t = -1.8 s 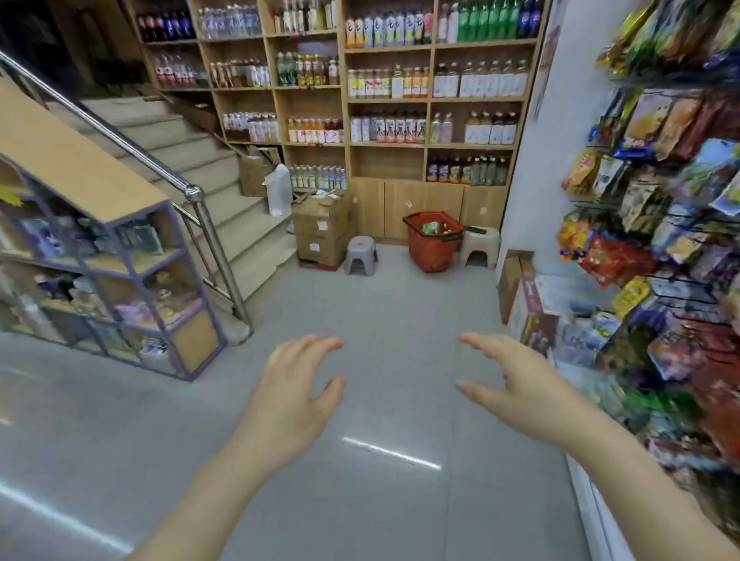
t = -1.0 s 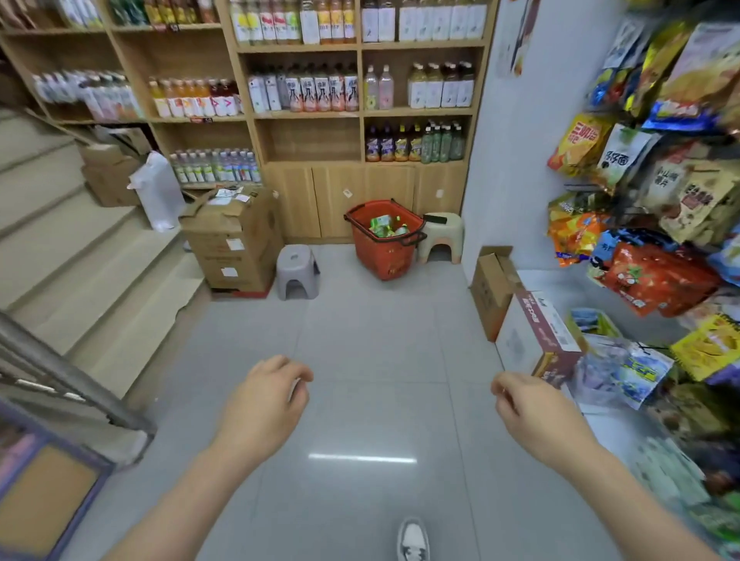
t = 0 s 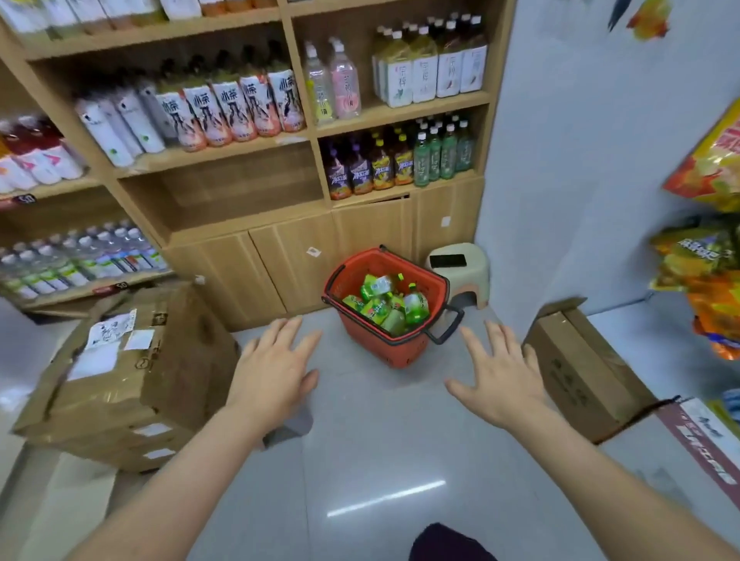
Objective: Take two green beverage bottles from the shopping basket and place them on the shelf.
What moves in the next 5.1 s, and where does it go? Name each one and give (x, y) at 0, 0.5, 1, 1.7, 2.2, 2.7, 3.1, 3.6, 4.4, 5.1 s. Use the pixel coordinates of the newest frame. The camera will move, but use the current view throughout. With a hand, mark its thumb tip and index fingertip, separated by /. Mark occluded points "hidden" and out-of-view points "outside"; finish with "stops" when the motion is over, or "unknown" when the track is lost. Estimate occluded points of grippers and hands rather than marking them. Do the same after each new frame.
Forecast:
large dark green tea bottle: (377, 287) (377, 287) (377, 287) (379, 286) (367, 286) (315, 242) (268, 198) (263, 195) hidden hidden
large dark green tea bottle: (415, 307) (415, 307) (415, 307) (412, 308) (397, 304) (346, 257) (287, 205) (282, 196) hidden hidden
left hand: (308, 395)/(308, 352) (347, 233)/(358, 213) (366, 245)/(379, 231) (387, 289)/(398, 273) (372, 292)/(386, 273) (320, 246)/(317, 219) (274, 199)/(258, 176) (268, 193)/(249, 175) (368, 283)/(374, 277) (378, 303)/(387, 291)
right hand: (445, 374)/(463, 322) (407, 253)/(420, 234) (385, 244)/(403, 243) (398, 292)/(421, 289) (378, 290)/(410, 285) (326, 249)/(352, 236) (276, 205)/(292, 187) (269, 199)/(288, 183) (370, 287)/(390, 287) (387, 302)/(402, 299)

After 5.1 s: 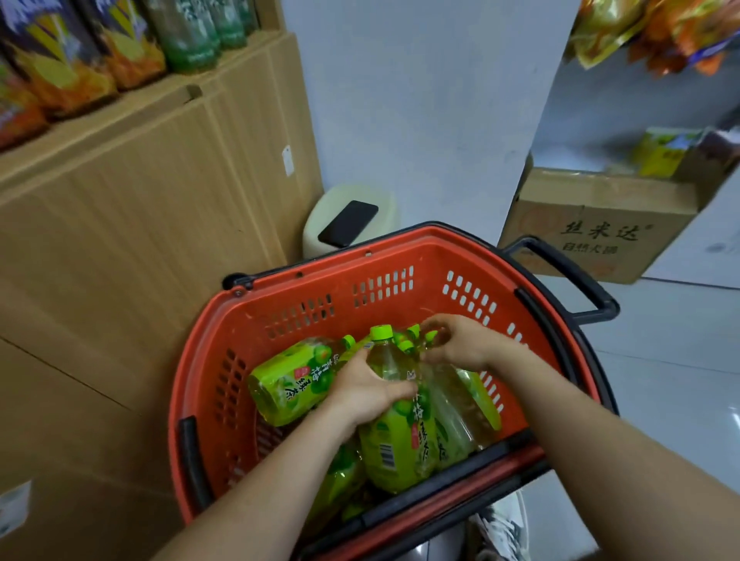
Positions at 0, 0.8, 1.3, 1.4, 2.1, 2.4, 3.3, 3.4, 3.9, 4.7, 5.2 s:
green plum tea bottle: (395, 414) (169, 401) hidden hidden hidden hidden hidden hidden hidden hidden hidden
pale green grape tea bottle: (453, 405) (383, 358) hidden hidden hidden hidden hidden hidden hidden hidden hidden
green plum tea bottle: (297, 377) (297, 377) (297, 377) (297, 377) (297, 377) (297, 377) (297, 377) (297, 377) (297, 377) (297, 377) (346, 372)
green plum tea bottle: hidden hidden hidden hidden hidden hidden (371, 417) (371, 417) (396, 353) (420, 322) (419, 320)
left hand: (421, 385)/(369, 346) (224, 383)/(141, 293) unknown
right hand: (418, 362)/(418, 326) (345, 362)/(373, 274) unknown

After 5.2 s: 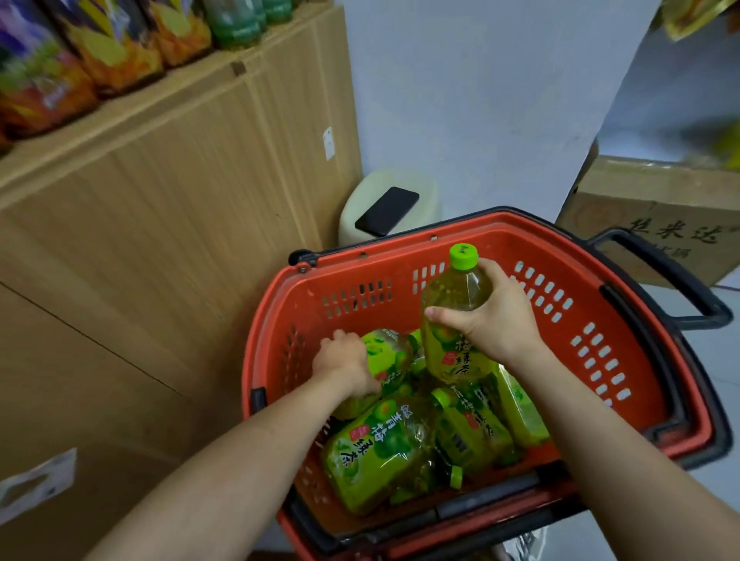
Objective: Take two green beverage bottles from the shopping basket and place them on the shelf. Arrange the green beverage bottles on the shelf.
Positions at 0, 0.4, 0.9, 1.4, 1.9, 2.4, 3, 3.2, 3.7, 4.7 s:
green plum tea bottle: (376, 364) (243, 336) hidden hidden hidden hidden hidden hidden hidden hidden
green plum tea bottle: (460, 322) (384, 246) hidden hidden hidden hidden hidden hidden hidden hidden
left hand: (381, 384)/(350, 346) (230, 406)/(164, 332) unknown
right hand: (421, 312)/(460, 260) (308, 239)/(368, 121) unknown

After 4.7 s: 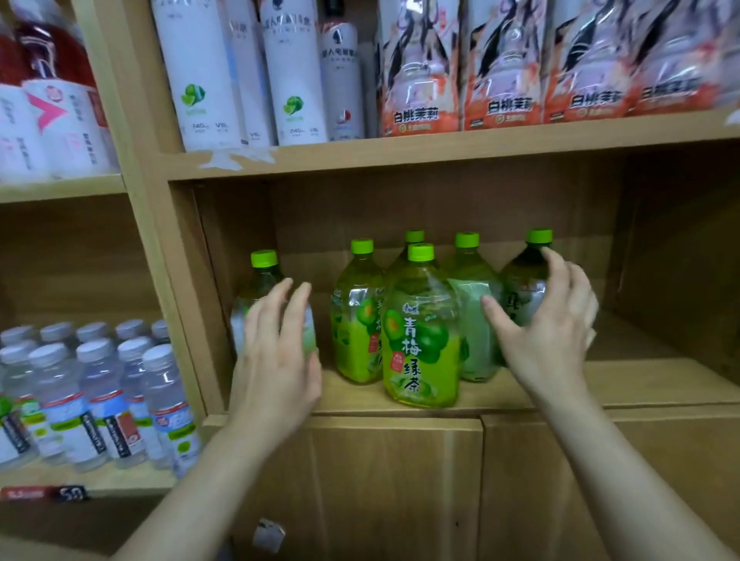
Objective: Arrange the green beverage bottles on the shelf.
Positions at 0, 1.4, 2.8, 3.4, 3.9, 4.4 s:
large dark green tea bottle: (528, 291) (288, 376) (265, 340) (279, 323) (292, 301) (284, 295)
left hand: (308, 357)/(299, 288) (256, 323)/(267, 299) (256, 391)/(262, 292) (284, 356)/(275, 275) (292, 330)/(293, 261) (313, 320)/(315, 280)
right hand: (488, 297)/(542, 254) (249, 388)/(302, 299) (265, 359)/(292, 284) (377, 349)/(403, 284) (380, 351)/(407, 277) (390, 350)/(430, 283)

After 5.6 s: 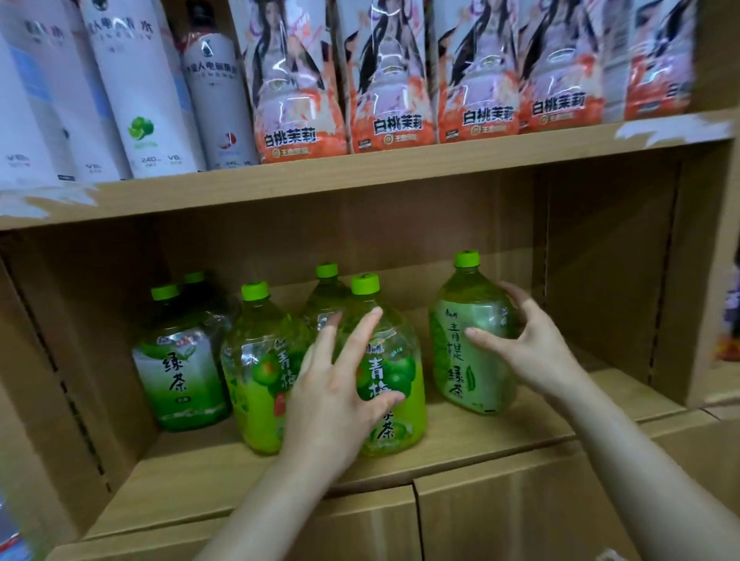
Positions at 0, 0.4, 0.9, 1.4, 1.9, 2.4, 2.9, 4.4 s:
green plum tea bottle: (327, 307) (327, 307) (334, 337) (358, 315) (355, 307) stops
pale green grape tea bottle: (474, 338) (529, 325) (520, 320) (520, 320) (520, 320) (520, 320) (520, 320) (384, 351)
green plum tea bottle: (265, 372) (265, 372) (273, 369) (302, 324) (306, 318) (304, 315) (299, 308) (305, 319)
green plum tea bottle: (379, 368) (452, 330) (452, 330) (452, 330) (452, 330) (444, 319) (422, 302) (413, 299)
left hand: (410, 394)/(381, 304) (475, 348)/(458, 276) (298, 392)/(263, 306) (303, 346)/(291, 285) (304, 339)/(285, 286) (440, 350)/(429, 281) (358, 330)/(340, 282) (390, 374)/(353, 328)
right hand: (465, 331)/(492, 280) (518, 322)/(560, 274) (311, 352)/(353, 277) (339, 318)/(372, 272) (354, 324)/(362, 283) (423, 315)/(447, 265) (406, 314)/(441, 259) (377, 342)/(413, 296)

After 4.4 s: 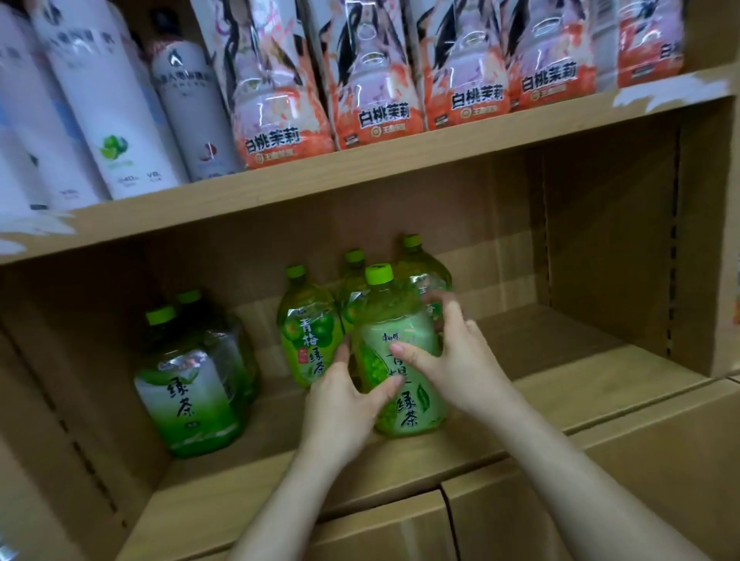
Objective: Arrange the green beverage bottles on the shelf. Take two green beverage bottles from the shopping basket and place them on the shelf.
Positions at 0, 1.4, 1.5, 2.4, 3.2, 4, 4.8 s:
pale green grape tea bottle: (395, 354) (315, 342) stops
left hand: (404, 376)/(360, 332) (342, 367)/(338, 336) (393, 372)/(398, 354) outside outside outside outside
right hand: (387, 345)/(419, 293) (409, 373)/(390, 336) (465, 387)/(445, 361) unknown

